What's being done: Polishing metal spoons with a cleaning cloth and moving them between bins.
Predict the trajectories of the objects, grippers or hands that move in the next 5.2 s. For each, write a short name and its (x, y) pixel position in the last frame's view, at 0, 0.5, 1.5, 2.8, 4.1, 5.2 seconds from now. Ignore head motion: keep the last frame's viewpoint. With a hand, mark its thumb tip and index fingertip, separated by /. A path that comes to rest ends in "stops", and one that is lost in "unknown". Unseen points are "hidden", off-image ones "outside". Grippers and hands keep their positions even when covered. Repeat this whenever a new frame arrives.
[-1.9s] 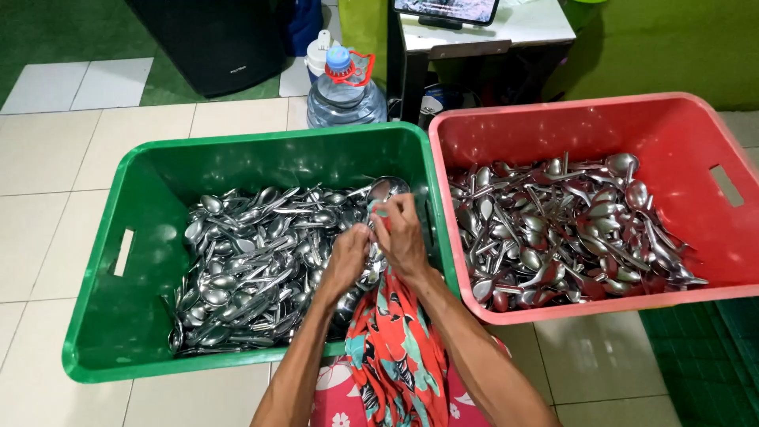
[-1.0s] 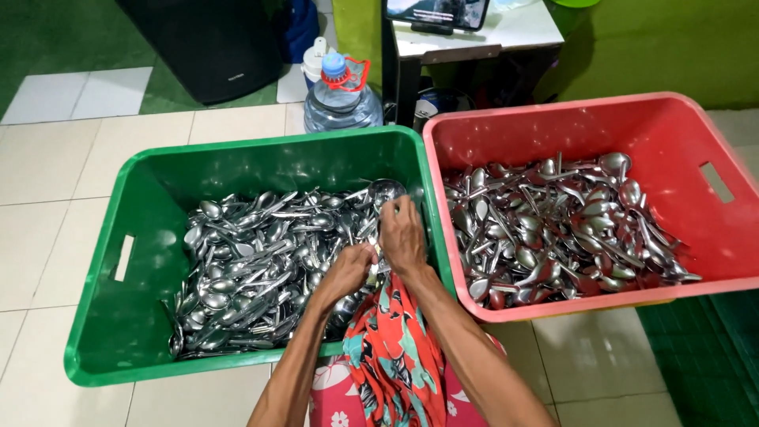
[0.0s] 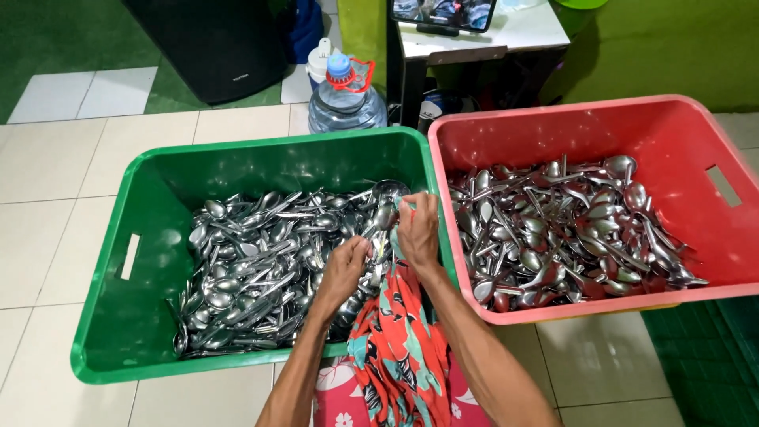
red and teal floral cloth: (397, 344) (398, 345) (398, 345) (393, 327) (380, 322) (391, 321)
metal soup spoon: (381, 222) (375, 228) (378, 224) (357, 242) (273, 189) (371, 240)
left hand: (364, 245)/(371, 261) (363, 249)/(367, 260) (361, 250)/(361, 254) (370, 239)/(353, 248) (300, 211)/(287, 209) (369, 262)/(371, 284)
right hand: (403, 205)/(404, 203) (397, 206)/(397, 206) (400, 209)/(401, 206) (406, 197)/(401, 207) (368, 245)/(371, 255) (370, 217)/(384, 202)

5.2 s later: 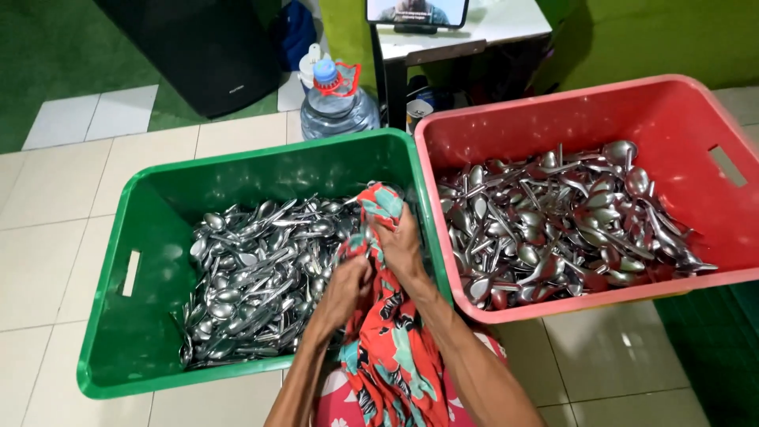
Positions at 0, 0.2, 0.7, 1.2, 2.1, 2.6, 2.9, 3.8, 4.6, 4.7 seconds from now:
red and teal floral cloth: (389, 323) (391, 318) (385, 315) (377, 315) (387, 346) (384, 328) (383, 321) (384, 338) (382, 351) (387, 354)
metal soup spoon: (366, 243) (365, 250) (311, 222) (308, 235) (325, 225) (333, 220) (355, 218) hidden hidden hidden
left hand: (365, 265)/(368, 286) (355, 262)/(369, 284) (317, 242)/(342, 247) (328, 233)/(328, 247) (348, 261)/(357, 272) (344, 255)/(356, 269) (360, 271)/(360, 283) (305, 214)/(327, 231) (239, 229)/(260, 238) (211, 239)/(228, 251)
right hand: (363, 220)/(377, 204) (402, 198)/(402, 211) (381, 224)/(375, 218) (364, 237)/(362, 246) (350, 254)/(351, 220) (359, 223)/(364, 233) (367, 231)/(368, 229) (333, 269)/(340, 270) (348, 307)/(357, 298) (354, 307)/(361, 298)

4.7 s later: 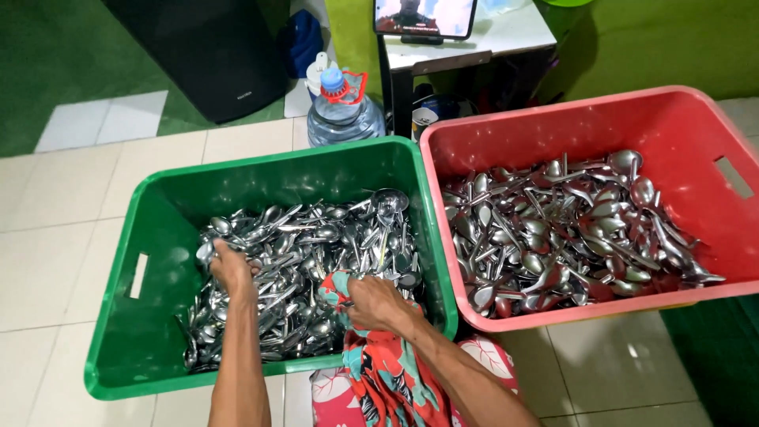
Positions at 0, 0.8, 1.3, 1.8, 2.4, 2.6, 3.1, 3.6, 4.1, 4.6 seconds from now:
red and teal floral cloth: (385, 359) (383, 350) (399, 332) (403, 306) (399, 287) (398, 296) (389, 335) (396, 322) (398, 337) (398, 325)
left hand: (214, 239)/(230, 252) (330, 253)/(328, 253) (313, 254)/(315, 252) (351, 252)/(346, 257) (350, 256)/(347, 260) (345, 241)/(329, 235) (349, 234)/(362, 252) (367, 242)/(369, 263) (376, 251)/(370, 263) (376, 248)/(377, 265)
right hand: (354, 311)/(361, 303) (340, 255)/(354, 276) (446, 212)/(435, 227) (453, 198)/(452, 209) (450, 192)/(438, 206) (435, 192)/(450, 207) (360, 228)/(369, 216) (396, 205)/(402, 211) (371, 227)/(382, 218) (388, 221)/(397, 210)

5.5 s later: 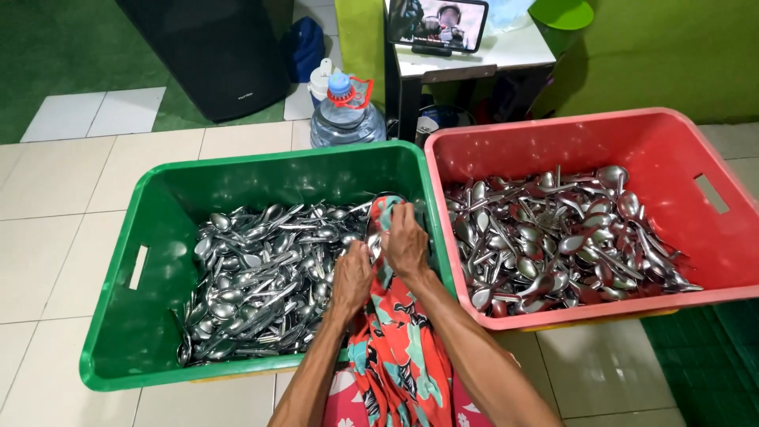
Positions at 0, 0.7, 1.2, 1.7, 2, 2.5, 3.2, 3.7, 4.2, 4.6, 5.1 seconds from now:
red and teal floral cloth: (397, 338) (411, 345) (398, 328) (396, 326) (406, 337) (401, 340) (394, 330) (395, 354) (394, 355) (396, 347) (399, 345)
metal soup spoon: (374, 244) (369, 240) (374, 242) (373, 239) (383, 223) (382, 223) (350, 215) (364, 252) (359, 256) (366, 248) (358, 256)
left hand: (366, 249)/(373, 260) (399, 297)/(406, 263) unknown
right hand: (388, 229)/(394, 212) (392, 229)/(402, 212) (389, 224)/(403, 220) (390, 220)/(402, 218) (401, 210)/(408, 207) (398, 211)/(402, 215) (386, 219)/(385, 215) (379, 234)/(383, 217) (362, 239)/(361, 230) (381, 224)/(387, 216) (373, 246)/(369, 244)

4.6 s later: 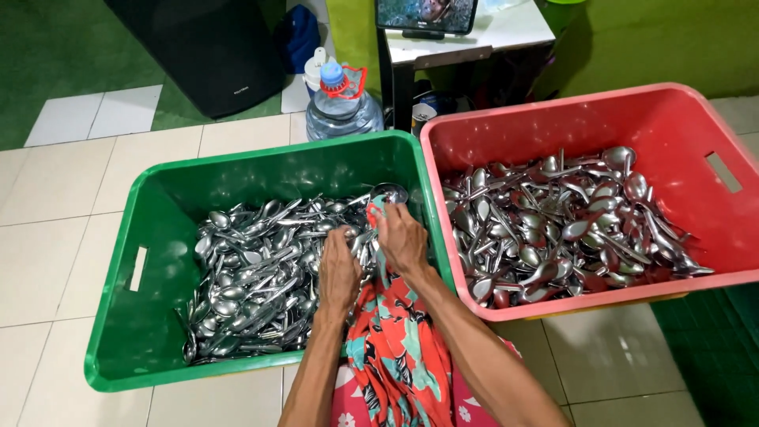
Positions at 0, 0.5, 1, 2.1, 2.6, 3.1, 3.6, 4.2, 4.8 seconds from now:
red and teal floral cloth: (395, 338) (396, 336) (397, 330) (398, 322) (396, 341) (397, 338) (394, 327) (399, 329) (393, 343)
metal soup spoon: (362, 240) (353, 248) (352, 242) (368, 201) (316, 235) (362, 235) (357, 227) (360, 227) (349, 281)
left hand: (344, 255)/(348, 230) (354, 248)/(349, 238) (340, 240)/(342, 237) (354, 235)/(368, 228) (323, 231)/(336, 225) (365, 250)/(374, 272) (345, 247)/(355, 245) (354, 247)/(366, 256) (338, 233)/(357, 225)
right hand: (376, 215)/(382, 207) (366, 238)/(364, 236) (379, 247)/(382, 249) (380, 223)/(393, 215) (357, 264)/(364, 256) (373, 223)/(374, 213) (388, 219)/(390, 210) (388, 211)/(389, 211) (343, 262)/(350, 266)

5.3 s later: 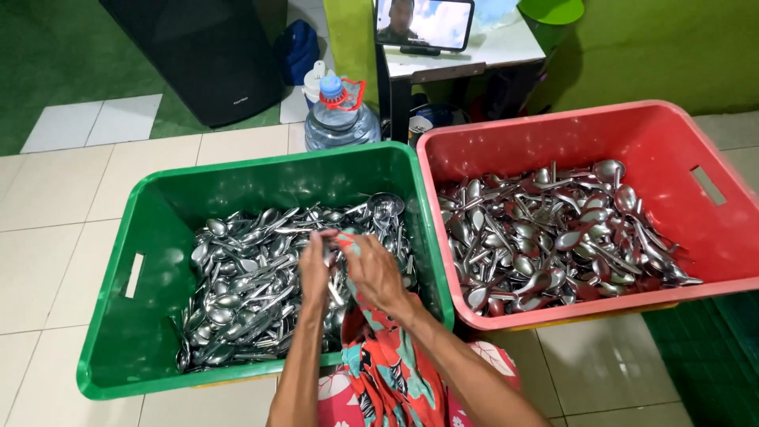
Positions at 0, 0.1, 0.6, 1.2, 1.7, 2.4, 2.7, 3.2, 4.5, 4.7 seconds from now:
metal soup spoon: (331, 263) (333, 273) (307, 262) (328, 243) (337, 264) (332, 244) (316, 260) (333, 256) (312, 256) (320, 227)
left hand: (313, 231)/(327, 228) (313, 234)/(333, 229) (281, 236)/(297, 242) (315, 240)/(330, 237) (332, 247)/(340, 238) (319, 243)/(329, 227) (303, 241)/(308, 228) (326, 251)/(337, 259) (282, 250)/(296, 255) (301, 241)/(317, 238)
right hand: (343, 250)/(343, 252) (333, 260)/(329, 258) (329, 305)/(331, 296) (351, 245)/(351, 243) (342, 249)/(346, 235) (331, 272)/(336, 271) (341, 296)/(346, 304) (340, 249)/(341, 239) (352, 264)/(352, 246) (346, 259)/(354, 253)

